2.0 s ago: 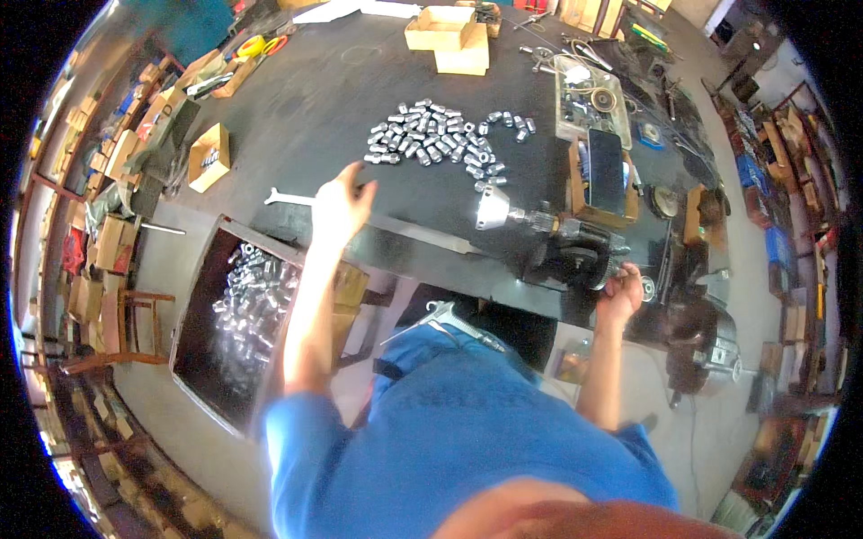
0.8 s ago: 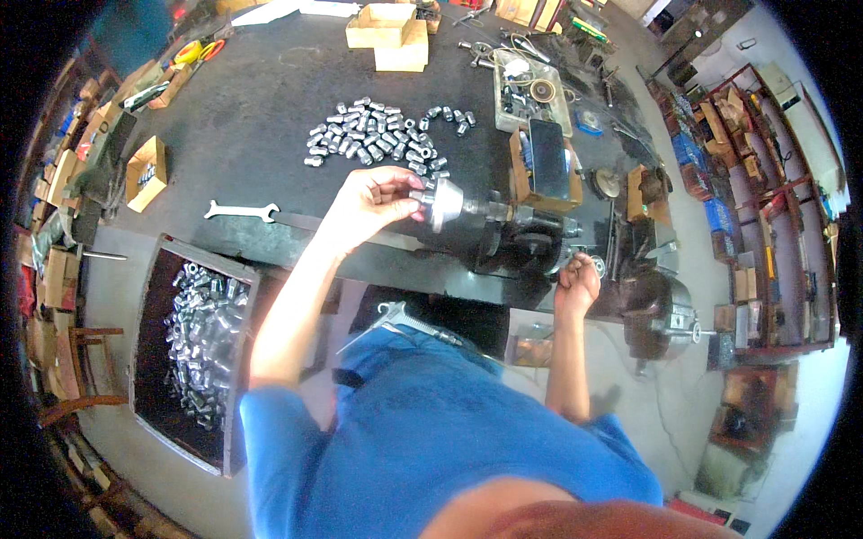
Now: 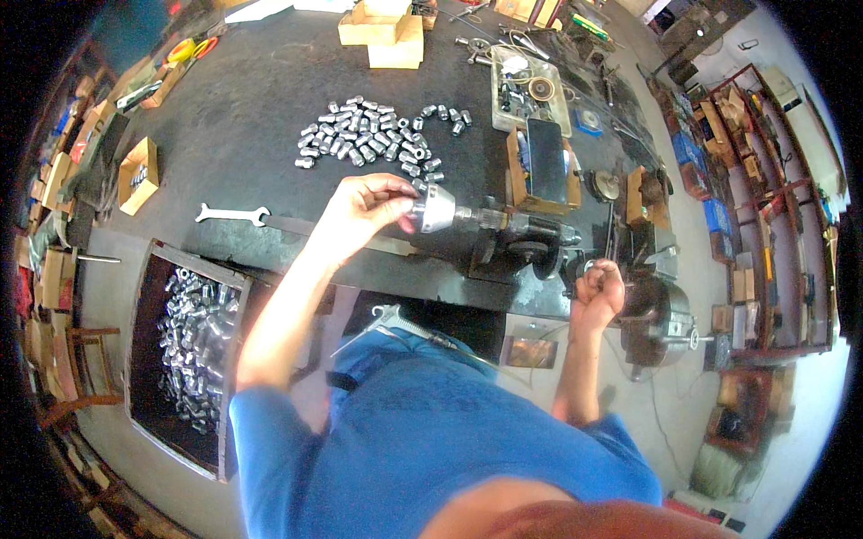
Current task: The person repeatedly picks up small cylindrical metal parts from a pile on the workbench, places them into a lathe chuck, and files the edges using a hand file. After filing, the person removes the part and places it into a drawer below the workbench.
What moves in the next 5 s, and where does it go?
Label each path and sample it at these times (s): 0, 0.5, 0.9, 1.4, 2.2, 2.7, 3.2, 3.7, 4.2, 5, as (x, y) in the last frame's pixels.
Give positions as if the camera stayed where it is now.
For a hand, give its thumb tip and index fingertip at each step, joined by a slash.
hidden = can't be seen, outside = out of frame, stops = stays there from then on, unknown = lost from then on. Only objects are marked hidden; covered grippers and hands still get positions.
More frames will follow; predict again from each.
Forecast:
small steel threaded fitting: (417, 205) (411, 204) (413, 203) (418, 202) (418, 204) (417, 203) (416, 206) (412, 207) (372, 209) (342, 222)
black crank handle: (591, 275) (597, 259) hidden hidden hidden (600, 255) (565, 276) (599, 244) (563, 272) (561, 268)
left hand: (411, 200)/(415, 197) (409, 207)/(412, 208) (414, 200)/(415, 202) (416, 205)/(419, 193) (416, 203)/(418, 199) (418, 193)/(421, 206) (413, 184)/(417, 214) (405, 193)/(408, 203) (363, 223)/(369, 206) (358, 245)/(337, 202)
right hand: (613, 272)/(601, 263) (632, 247)/(616, 240) (625, 240)/(616, 234) (583, 214)/(572, 210) (627, 256)/(618, 249) (631, 242)/(620, 235) (584, 262)/(576, 258) (631, 234)/(622, 225) (585, 264)/(575, 259) (581, 257)/(574, 253)

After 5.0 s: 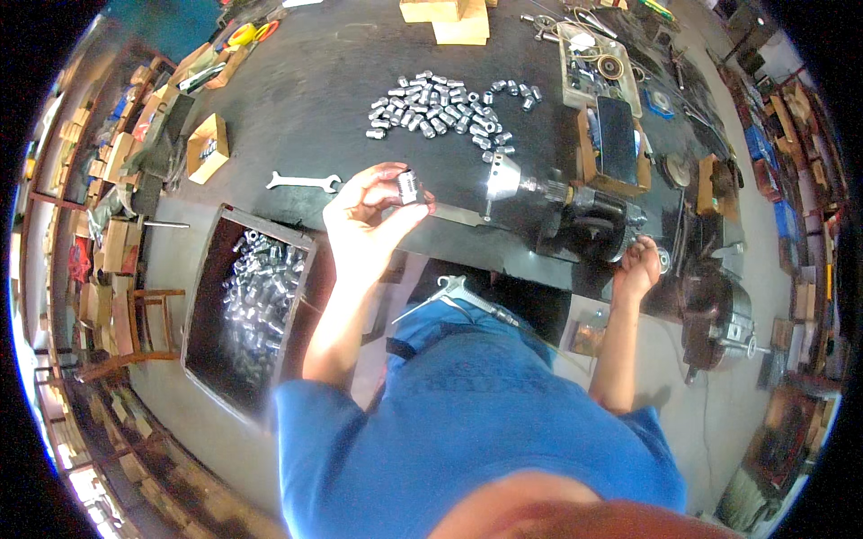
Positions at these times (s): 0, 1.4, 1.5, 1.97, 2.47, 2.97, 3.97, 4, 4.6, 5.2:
small steel threaded fitting: (375, 133) (379, 125) (375, 137) (411, 271) (404, 279) (425, 284) (415, 276) (414, 276) (413, 279) (403, 285)
silver air blow gun: (456, 290) (456, 290) (456, 290) (457, 292) (529, 308) (538, 305) (523, 309) (523, 309) (517, 303) (500, 295)
left hand: (423, 210)/(403, 168) (380, 138)/(368, 132) (389, 141)/(385, 140) (411, 283)/(414, 258) (417, 292)/(404, 263) (435, 294)/(427, 274) (400, 263)/(421, 273) (398, 261)/(420, 274) (413, 270)/(418, 275) (412, 295)/(404, 275)
right hand: (649, 243)/(642, 238) (651, 243)/(641, 239) (647, 249)/(641, 242) (490, 317)/(487, 295) (528, 340)/(517, 316) (534, 337)/(522, 320) (521, 341)/(528, 338) (521, 340)/(528, 338) (519, 336)/(523, 331) (506, 325)/(514, 322)

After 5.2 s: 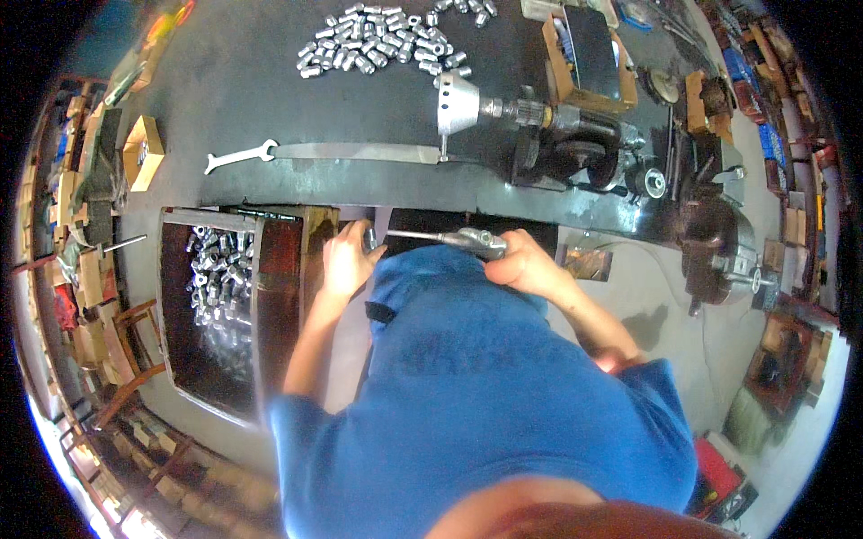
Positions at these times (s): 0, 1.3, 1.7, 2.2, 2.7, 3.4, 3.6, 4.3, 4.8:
small steel threaded fitting: (369, 240) (431, 97) (431, 100) (433, 104) (438, 106) (439, 102) (434, 101) (395, 108) (375, 158)
silver air blow gun: (476, 241) (432, 234) stops
black crank handle: (630, 179) (621, 189) (629, 194) (651, 125) (629, 151) hidden hidden hidden hidden
left hand: (381, 250)/(368, 230) (435, 104)/(441, 94) (432, 105)/(440, 94) (430, 100)/(434, 94) (435, 100)/(438, 91) (435, 90)/(439, 91) (429, 85)/(436, 88) (372, 105)/(386, 99) (380, 185)/(367, 140)
right hand: (489, 269)/(497, 263) (650, 188)/(636, 176) (663, 189)/(654, 177) (680, 102)/(674, 95) (632, 137)/(629, 124) (642, 109)/(630, 105) (679, 101)/(670, 97) (637, 103)/(625, 98) (674, 195)/(664, 188)

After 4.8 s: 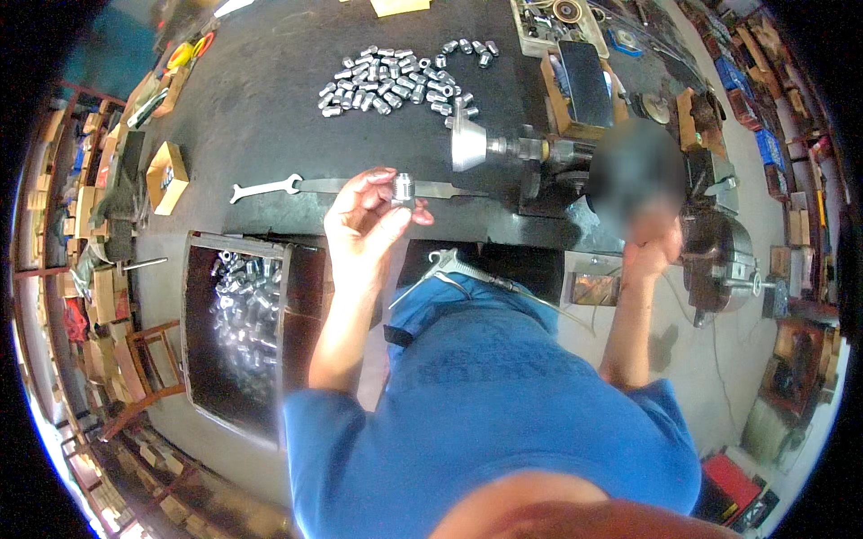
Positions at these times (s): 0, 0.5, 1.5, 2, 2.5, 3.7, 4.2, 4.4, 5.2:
small steel threaded fitting: (402, 190) (379, 194) hidden hidden hidden hidden hidden hidden hidden
small steel threaded fitting: hidden hidden hidden (386, 135) (419, 201) (488, 238) (476, 239) (473, 238) (473, 251)
black crank handle: hidden hidden (612, 198) (613, 204) (624, 217) (618, 212) stops
left hand: (407, 213)/(394, 175) (397, 209)/(360, 188) (381, 122)/(365, 105) (376, 136)/(381, 130) (400, 207)/(414, 192) (464, 243)/(492, 250) (445, 241)/(487, 249) (445, 240)/(484, 246) (470, 260)/(472, 238)
right hand: (668, 212)/(659, 206) (640, 185)/(634, 179) (635, 191)/(630, 185) (636, 193)/(629, 189) (641, 207)/(638, 197) (515, 288)/(497, 245) (515, 281)/(506, 242) (508, 278)/(497, 240) (508, 290)/(493, 248)

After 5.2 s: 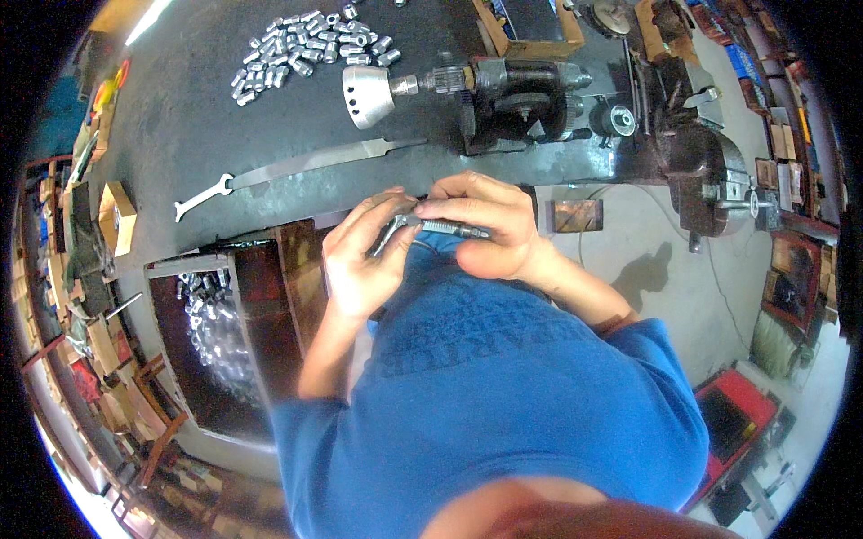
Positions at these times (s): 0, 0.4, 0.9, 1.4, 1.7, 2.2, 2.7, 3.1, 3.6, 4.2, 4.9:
small steel threaded fitting: (409, 216) (430, 211) (351, 102) (352, 101) (348, 106) (346, 107) (349, 99) (356, 93) (357, 96) (346, 98) (275, 147)
silver conical chuck: (367, 96) (367, 96) (367, 96) (367, 96) (368, 95) (372, 98) (346, 99) (389, 89) (392, 91) (342, 102) (376, 93)
black crank handle: (580, 133) (580, 133) (580, 133) (591, 133) (583, 130) (578, 122) (624, 94) (585, 77) (583, 95) (621, 123) (606, 73)
left hand: (412, 224)/(406, 200) (418, 222)/(410, 202) (344, 117)/(340, 100) (345, 96)/(354, 109) (341, 99)/(349, 99) (338, 98)/(345, 95) (341, 94)/(345, 91) (349, 82)/(351, 85) (350, 78)/(352, 81) (322, 73)/(349, 85) (261, 163)/(270, 127)
right hand: (457, 254)/(430, 209) (479, 225)/(436, 197) (537, 203)/(509, 189) (621, 124)/(602, 109) (602, 119)/(595, 111) (591, 106)/(585, 102) (647, 70)/(641, 66) (597, 50)/(585, 44) (590, 74)/(578, 69) (663, 101)/(651, 96) (636, 49)/(625, 40)

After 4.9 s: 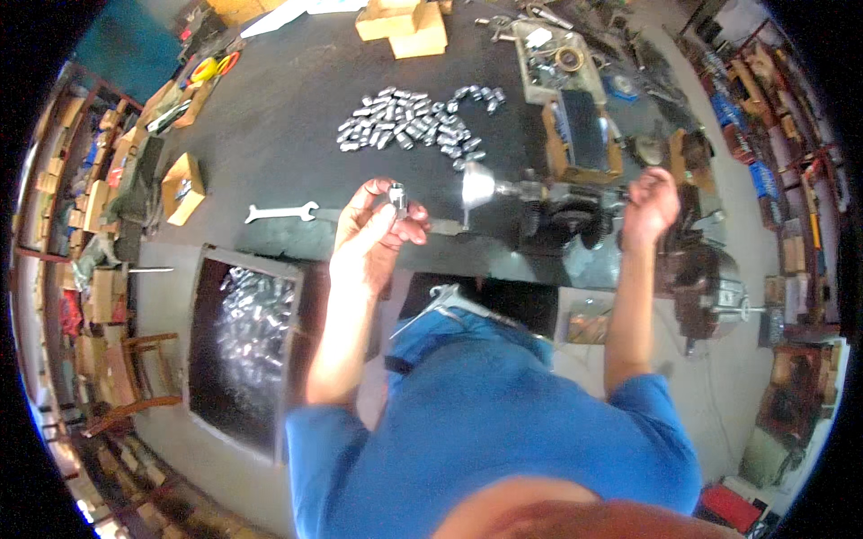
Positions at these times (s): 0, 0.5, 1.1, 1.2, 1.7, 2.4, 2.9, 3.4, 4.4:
small steel threaded fitting: (398, 199) (379, 233) (375, 235) (367, 235) hidden hidden hidden hidden hidden
small steel threaded fitting: hidden hidden hidden hidden hidden (398, 133) (423, 183) (399, 202) (454, 183)
black crank handle: (632, 198) (611, 245) stops
left hand: (386, 206)/(396, 183) (371, 257)/(373, 206) (412, 238)/(366, 211) (401, 237)/(356, 214) (226, 323)/(200, 328) (411, 150)/(403, 139) (407, 191)/(412, 175) (403, 228)/(391, 207) (447, 186)/(451, 176)
right hand: (658, 179)/(650, 171) (637, 236)/(626, 232) (629, 228)/(622, 225) stops

